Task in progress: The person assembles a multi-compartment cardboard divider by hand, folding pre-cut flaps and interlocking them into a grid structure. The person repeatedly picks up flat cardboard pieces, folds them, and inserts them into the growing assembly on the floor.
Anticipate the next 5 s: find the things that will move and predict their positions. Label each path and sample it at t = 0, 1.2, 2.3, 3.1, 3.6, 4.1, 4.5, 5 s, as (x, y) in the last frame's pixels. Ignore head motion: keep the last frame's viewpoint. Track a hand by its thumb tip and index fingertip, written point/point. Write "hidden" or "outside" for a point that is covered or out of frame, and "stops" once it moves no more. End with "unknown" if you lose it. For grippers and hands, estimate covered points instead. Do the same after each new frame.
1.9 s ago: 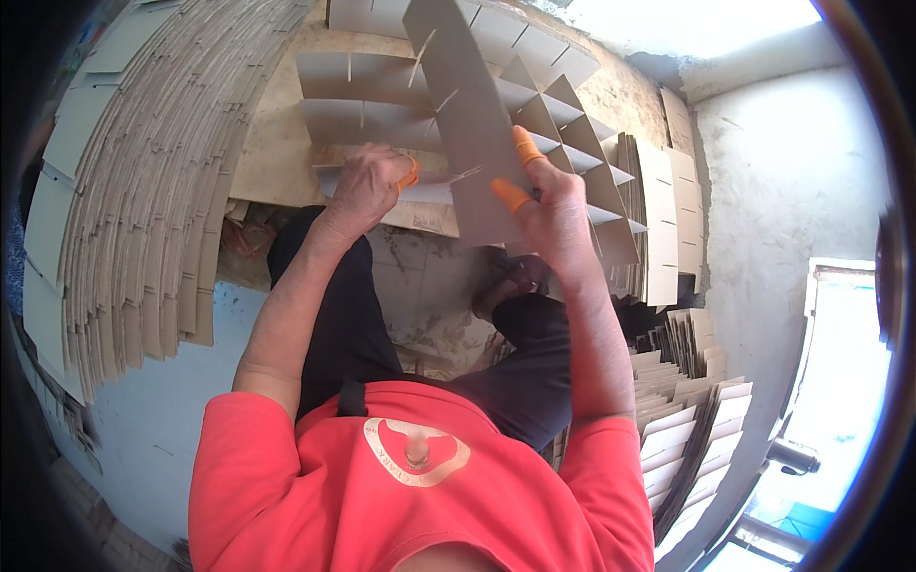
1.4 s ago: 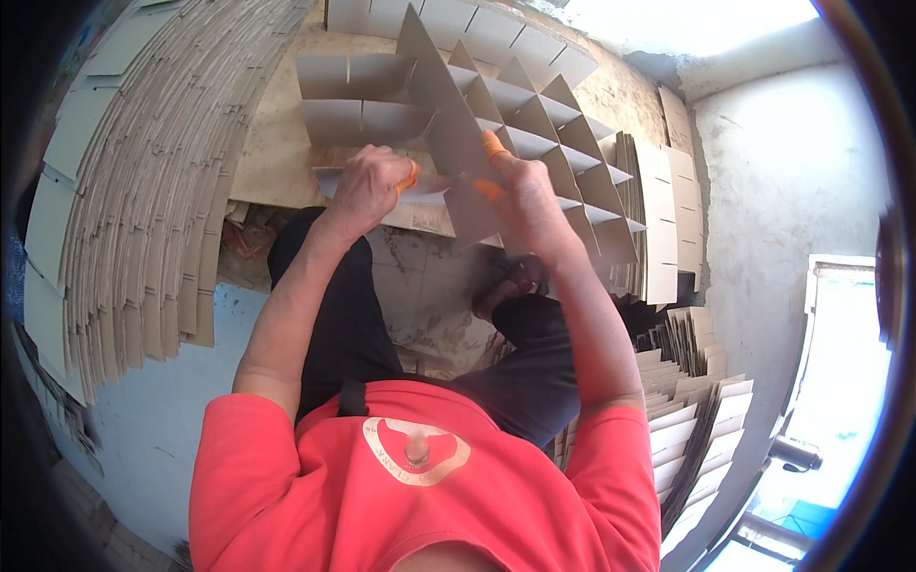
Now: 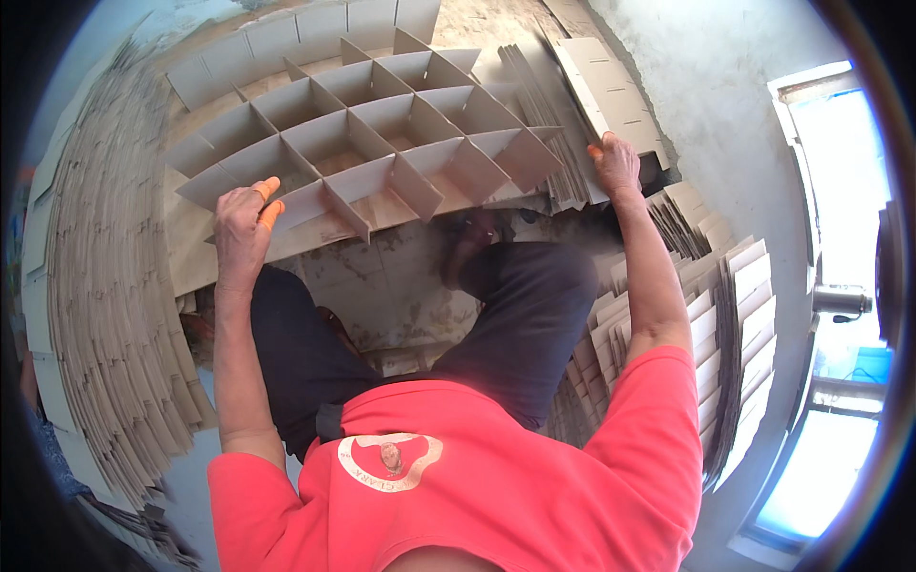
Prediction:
cardboard divider grid: (365, 143) (318, 146) (301, 140) (307, 143) (323, 146) (168, 79) hidden hidden
short slotted cardboard strip: (578, 89) (197, 190) (193, 191) (215, 187) hidden hidden hidden hidden
left hand: (277, 208)/(273, 182) (242, 223)/(234, 225) (243, 225)/(237, 226) (257, 213)/(236, 164) (261, 145)/(264, 128) (104, 173)/(90, 153) unknown
right hand: (587, 148)/(603, 153) (260, 160)/(247, 109) (259, 175)/(247, 138) (319, 83)/(346, 51) (353, 159)/(347, 142) (470, 71)/(473, 22) (565, 92)/(585, 60) (564, 159)/(580, 164)

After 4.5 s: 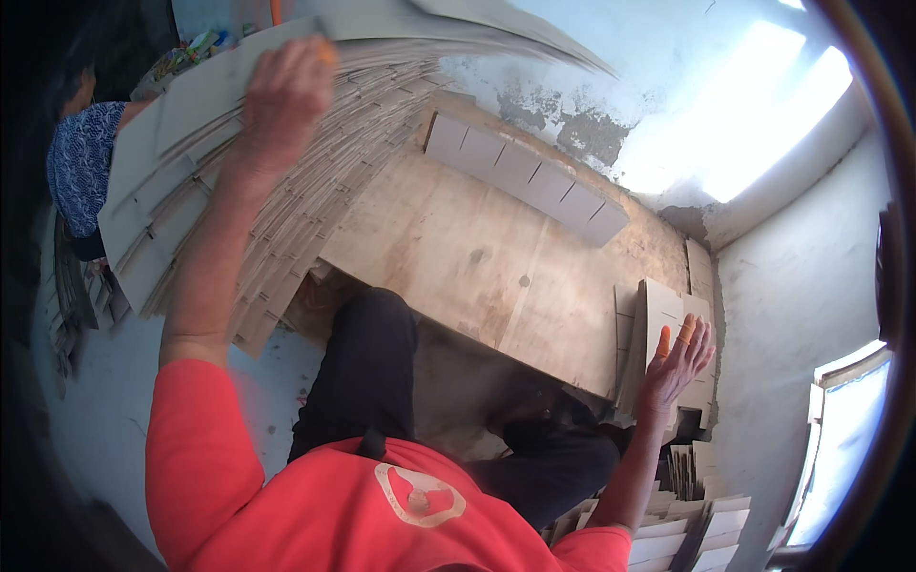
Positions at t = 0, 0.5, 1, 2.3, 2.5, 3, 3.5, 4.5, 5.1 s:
cardboard divider grid: (336, 29) (271, 76) hidden hidden hidden hidden hidden hidden hidden
short slotted cardboard strip: (663, 336) (659, 352) (659, 309) (648, 249) (643, 249) (633, 250) (622, 239) (617, 240) (629, 246)
long slotted cardboard strip: hidden hidden hidden (539, 186) (537, 218) (547, 226) (548, 225) (543, 222) (555, 240)
long slotted cardboard strip: hidden hidden hidden hidden (556, 204) (556, 204) (556, 204) (532, 197) (540, 213)
left hand: (312, 79)/(323, 59) (326, 159)/(329, 133) (495, 258)/(493, 240) (572, 215)/(578, 215) (580, 238)/(585, 239) (582, 249)/(586, 248) (578, 249)/(582, 248) (562, 203)/(576, 202) (575, 220)/(593, 225)
right hand: (670, 333)/(693, 317) (634, 384)/(643, 393) (662, 333)/(675, 322) (641, 275)/(664, 266) (639, 275)/(663, 263) (629, 278)/(652, 260) (609, 270)/(641, 248) (610, 271)/(637, 247) (620, 281)/(651, 258)

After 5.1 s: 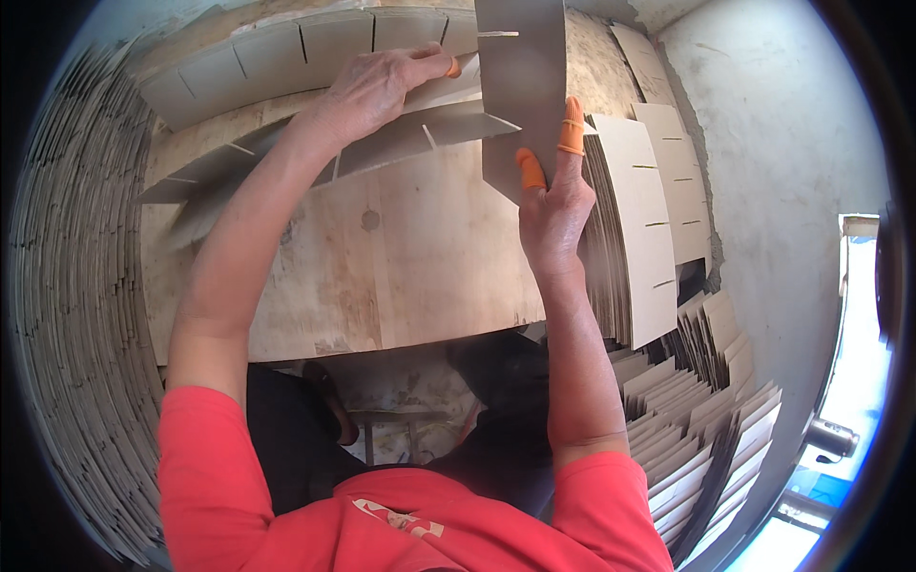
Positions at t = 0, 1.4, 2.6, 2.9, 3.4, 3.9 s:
short slotted cardboard strip: (522, 83) (496, 89) (506, 109) (501, 107) (501, 89) (501, 91)
long slotted cardboard strip: (365, 150) (350, 159) (355, 168) (357, 173) (375, 203) (375, 213)
long slotted cardboard strip: (312, 123) (304, 104) (304, 104) (304, 104) (302, 101) (305, 117)
left hand: (398, 82)/(437, 72) (414, 141)/(409, 140) (423, 144)/(429, 145) (434, 169)/(434, 168) (389, 69)/(401, 47) (393, 85)/(407, 71)
right hand: (530, 156)/(578, 99) (506, 147)/(540, 88) (519, 156)/(539, 105) (515, 161)/(538, 115) (518, 168)/(548, 101) (524, 177)/(552, 101)

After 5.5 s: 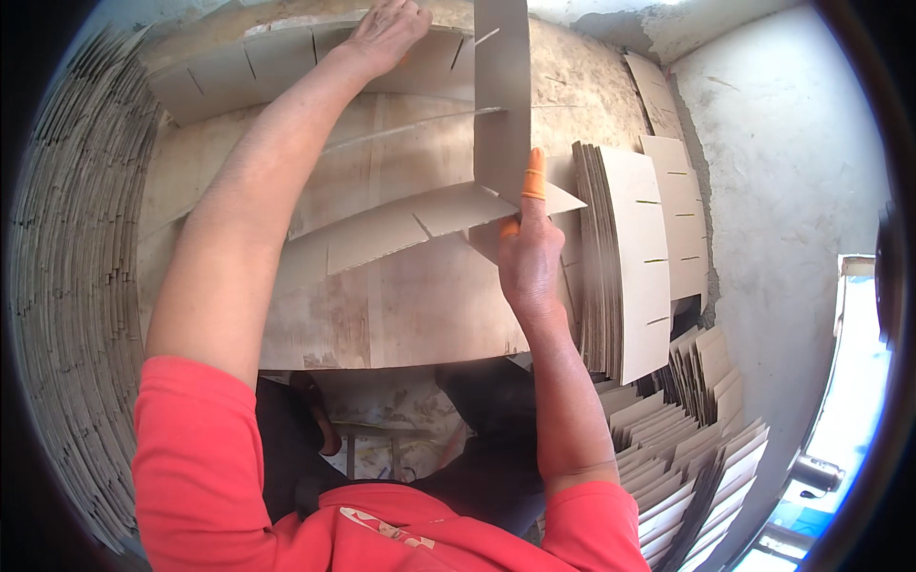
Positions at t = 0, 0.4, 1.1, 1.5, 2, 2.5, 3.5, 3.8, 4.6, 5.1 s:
short slotted cardboard strip: (502, 117) (501, 116) (486, 114) (485, 112) (479, 114) (477, 115) (468, 114) (475, 126) (514, 162) (520, 189)
long slotted cardboard strip: (375, 235) (372, 239) (364, 240) (360, 239) (357, 244) (356, 244) (349, 253) (354, 263) (388, 302) (407, 315)
long slotted cardboard strip: (343, 143) (343, 143) (343, 143) (343, 143) (343, 143) (343, 143) (317, 140) (328, 140) (343, 154) (352, 172)
long slotted cardboard strip: (315, 64) (310, 75) (299, 77) (297, 79) (297, 89) (305, 82) (306, 72) stops
left hand: (400, 43)/(414, 21) (402, 45)/(415, 34) (391, 50)/(407, 31) (390, 49)/(403, 30) (387, 56)/(396, 48) (385, 58)/(390, 47) (398, 117)/(401, 105) (406, 122)/(393, 117) (418, 151)/(409, 144) (426, 175)/(428, 166)
right hand: (518, 225)/(542, 150) (520, 229)/(539, 153) (515, 223)/(533, 146) (511, 223)/(532, 143) (511, 221)/(529, 143) (512, 220)/(524, 140) (498, 217)/(510, 136) (500, 234)/(523, 150) (538, 273)/(571, 195) (536, 289)/(561, 214)

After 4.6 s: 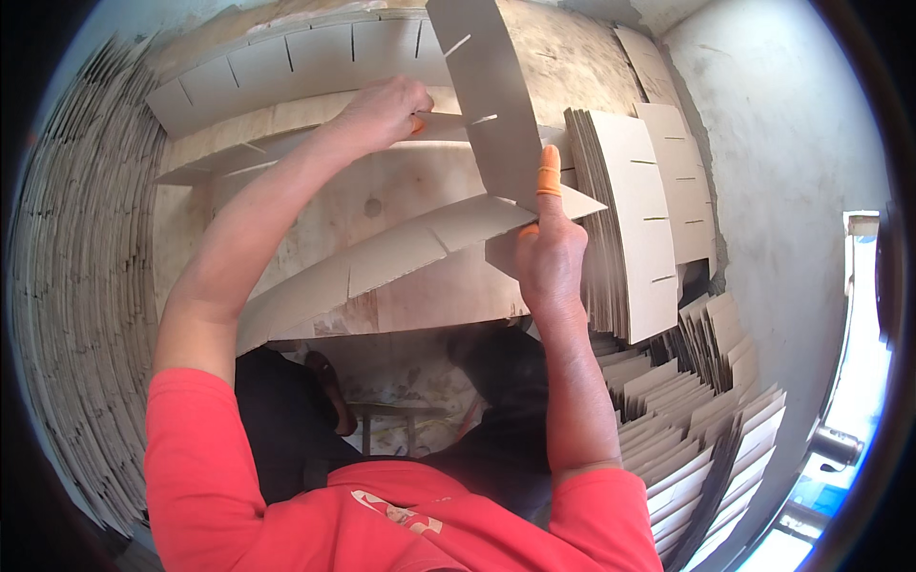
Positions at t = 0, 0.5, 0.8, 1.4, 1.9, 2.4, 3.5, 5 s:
short slotted cardboard strip: (498, 122) (508, 148) (513, 158) (508, 164) (499, 177) (494, 165) (523, 151) (507, 181)
long slotted cardboard strip: (386, 255) (406, 269) (408, 276) (390, 287) (407, 297) (391, 293) (385, 323) (382, 339)
long slotted cardboard strip: (343, 134) (354, 150) (355, 165) (370, 203) (389, 198) (373, 196) (391, 177) (376, 192)
long slotted cardboard strip: (301, 63) (301, 63) (301, 63) (301, 63) (322, 59) (320, 60) (340, 101) (337, 133)
left hand: (413, 125)/(405, 119) (422, 146)/(423, 138) (431, 151)/(437, 148) (468, 162)/(444, 138) (366, 43)/(380, 4) (373, 37)/(385, 4) (427, 80)/(426, 74) (400, 282)/(390, 208)
right hand: (533, 228)/(555, 148) (534, 246)/(550, 170) (540, 248)/(552, 171) (519, 257)/(540, 193) (529, 261)/(552, 205) (504, 187)/(528, 161) (532, 201)/(550, 168) (532, 203)/(537, 172)

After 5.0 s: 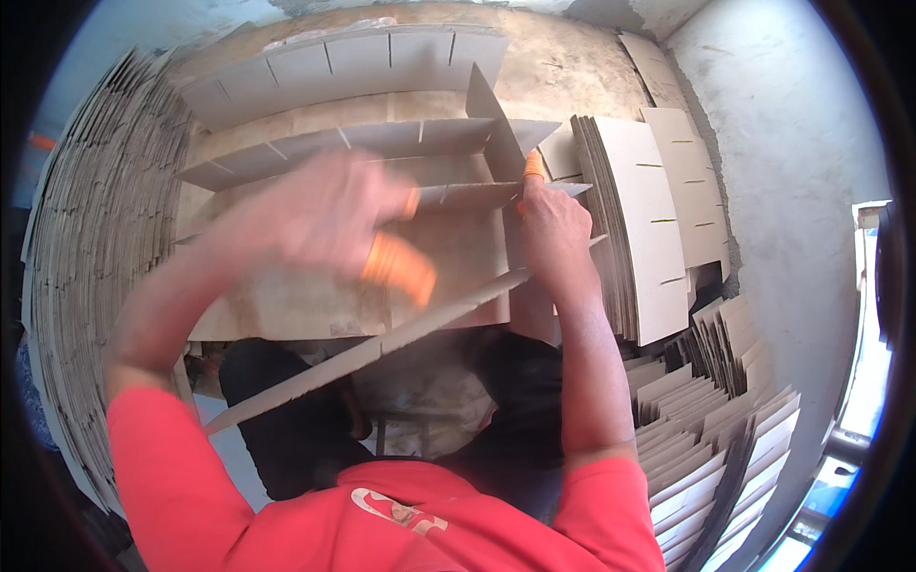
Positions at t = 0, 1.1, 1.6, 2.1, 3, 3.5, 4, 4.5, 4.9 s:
long slotted cardboard strip: (394, 340) (384, 267) (388, 274) (388, 288) (376, 286) (376, 286) (376, 286) (392, 277) (395, 281)
long slotted cardboard strip: (386, 200) (361, 191) (361, 191) (361, 191) (334, 202) (346, 196) (358, 196) (363, 202) (369, 198)
short slotted cardboard strip: (646, 223) (635, 208) (644, 191) (562, 203) (500, 185) (459, 201) (457, 195) stops
left hand: (407, 282)/(398, 213) (348, 274)/(343, 254) (365, 281)/(358, 248) (379, 281)/(377, 266) (390, 256)/(378, 234) (379, 186)/(372, 176) (390, 203)/(387, 175) (401, 264)/(402, 251) (416, 256)/(410, 226)
right hand: (537, 206)/(541, 176) (610, 268)/(627, 272) (634, 263)/(648, 269) (598, 257)/(640, 163) (525, 234)/(549, 150) (487, 251)/(480, 177) (486, 246)/(490, 184) (497, 273)/(490, 202) (494, 279)/(488, 217)

